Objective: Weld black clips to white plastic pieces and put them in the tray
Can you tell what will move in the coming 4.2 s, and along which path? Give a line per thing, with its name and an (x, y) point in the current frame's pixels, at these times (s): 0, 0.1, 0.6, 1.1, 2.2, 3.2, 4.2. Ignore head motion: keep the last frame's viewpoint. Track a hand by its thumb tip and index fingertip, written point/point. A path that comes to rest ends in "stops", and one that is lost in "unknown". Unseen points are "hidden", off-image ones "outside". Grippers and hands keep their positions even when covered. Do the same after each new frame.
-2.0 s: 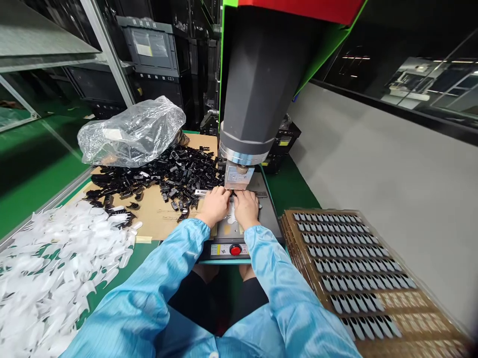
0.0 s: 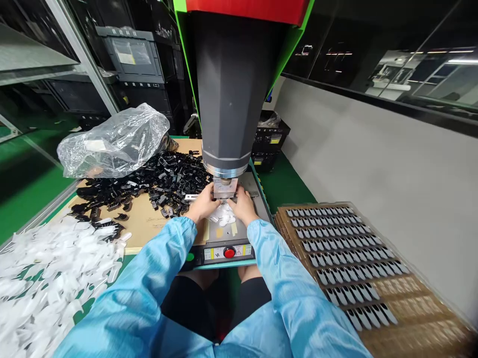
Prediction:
black plastic clip: (218, 197) (218, 196) (219, 195) (223, 232) (225, 246) (228, 252) (229, 252)
black plastic clip: (227, 197) (228, 196) (229, 195) (232, 231) (235, 244) (243, 256) (242, 262)
left hand: (224, 201)/(219, 184) (224, 200)/(221, 184) (225, 195)/(221, 186) (226, 239)/(224, 231) (224, 247)/(225, 238) (224, 253)/(224, 247) (228, 257)/(227, 256)
right hand: (229, 200)/(233, 188) (227, 199)/(232, 189) (227, 196)/(228, 188) (230, 239)/(231, 227) (238, 245)/(239, 230) (235, 255)/(237, 247) (233, 256)/(234, 259)

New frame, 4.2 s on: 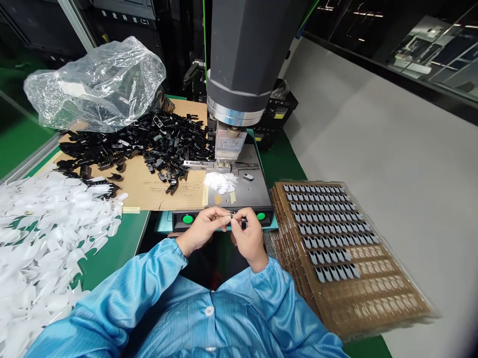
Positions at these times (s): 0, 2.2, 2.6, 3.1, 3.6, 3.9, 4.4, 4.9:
black plastic clip: (243, 224) hidden (366, 291) (359, 261) hidden hidden hidden hidden
left hand: (231, 219)/(228, 219) (180, 191)/(185, 186) (237, 270)/(242, 265) (220, 276)/(220, 271) (219, 274)/(219, 270) (218, 275)/(219, 270) (239, 254)/(244, 249) (214, 187)/(215, 183)
right hand: (235, 219)/(236, 222) (277, 218)/(276, 208) (357, 286)/(357, 277) (357, 262)/(359, 259) (364, 266)/(367, 260) (361, 261)/(363, 253) (344, 228)/(345, 221) (239, 188)/(236, 179)

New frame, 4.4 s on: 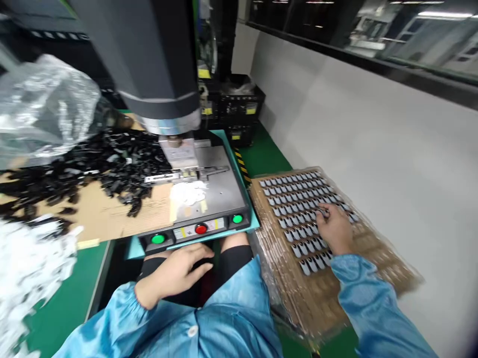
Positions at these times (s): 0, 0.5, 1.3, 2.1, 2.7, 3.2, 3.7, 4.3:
black plastic clip: hidden hidden hidden hidden hidden (132, 200) (121, 198) (157, 206)
black plastic clip: hidden hidden hidden hidden hidden (140, 191) (144, 200) (188, 177)
left hand: (208, 265)/(215, 258) (177, 198)/(179, 193) (179, 199)/(181, 196) (183, 178)/(192, 174) (157, 193)/(159, 182) (138, 200)/(137, 195) (116, 197)/(121, 191) (153, 210)/(159, 206)
right hand: (317, 212)/(317, 204) (208, 192)/(203, 184) (212, 182)/(207, 175) (195, 179)/(188, 169) (195, 181)/(189, 170) (146, 197)/(139, 188) (151, 201)/(142, 200) (189, 179)/(185, 174)

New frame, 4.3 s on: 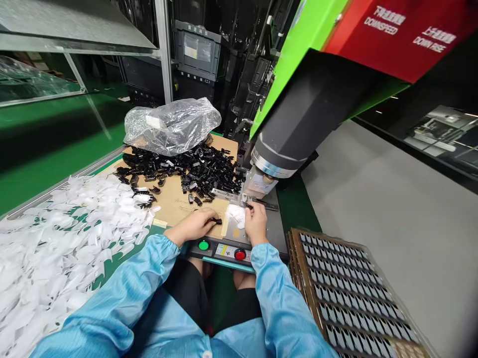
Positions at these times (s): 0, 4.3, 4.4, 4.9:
left hand: (214, 222)/(219, 221) (206, 238)/(211, 223) (206, 238)/(211, 225) (238, 209)/(237, 197)
right hand: (249, 209)/(246, 203) (276, 257)/(279, 243) (277, 256)/(280, 244) (261, 215)/(265, 204)

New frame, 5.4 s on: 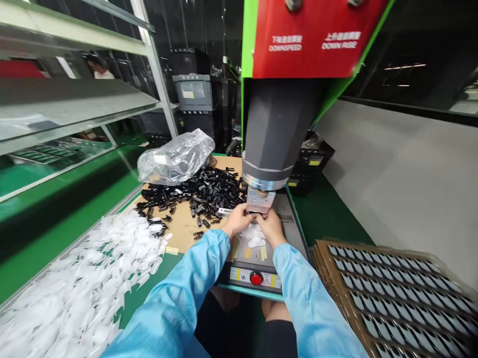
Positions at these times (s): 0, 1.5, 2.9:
black plastic clip: hidden (252, 275) (255, 286)
black plastic clip: hidden (262, 275) (272, 298)
left hand: (258, 216)/(256, 209) (257, 284)/(254, 273) (252, 285)/(261, 276)
right hand: (258, 216)/(260, 210) (262, 281)/(267, 272) (263, 295)/(265, 291)

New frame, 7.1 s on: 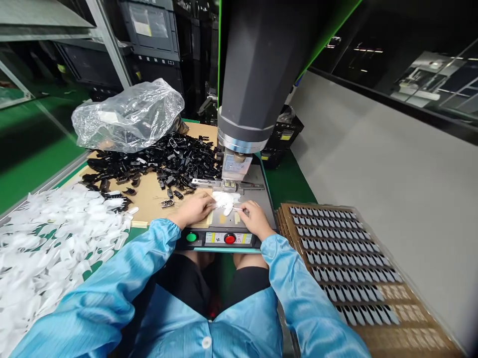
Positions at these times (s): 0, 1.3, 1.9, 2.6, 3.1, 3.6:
black plastic clip: (167, 204) (167, 204) (167, 204) hidden hidden (178, 205)
black plastic clip: (178, 195) (178, 195) (178, 195) (181, 196) (183, 197) (193, 198)
left hand: (213, 206)/(213, 205) (230, 194)/(230, 191) (231, 195)/(232, 184) (186, 200)/(185, 192) (178, 207)/(179, 206) (177, 208)/(181, 208)
right hand: (240, 210)/(240, 212) (234, 196)/(231, 183) (234, 196)/(232, 183) (216, 195)/(213, 188) (185, 201)/(182, 196) (199, 202)/(193, 198)

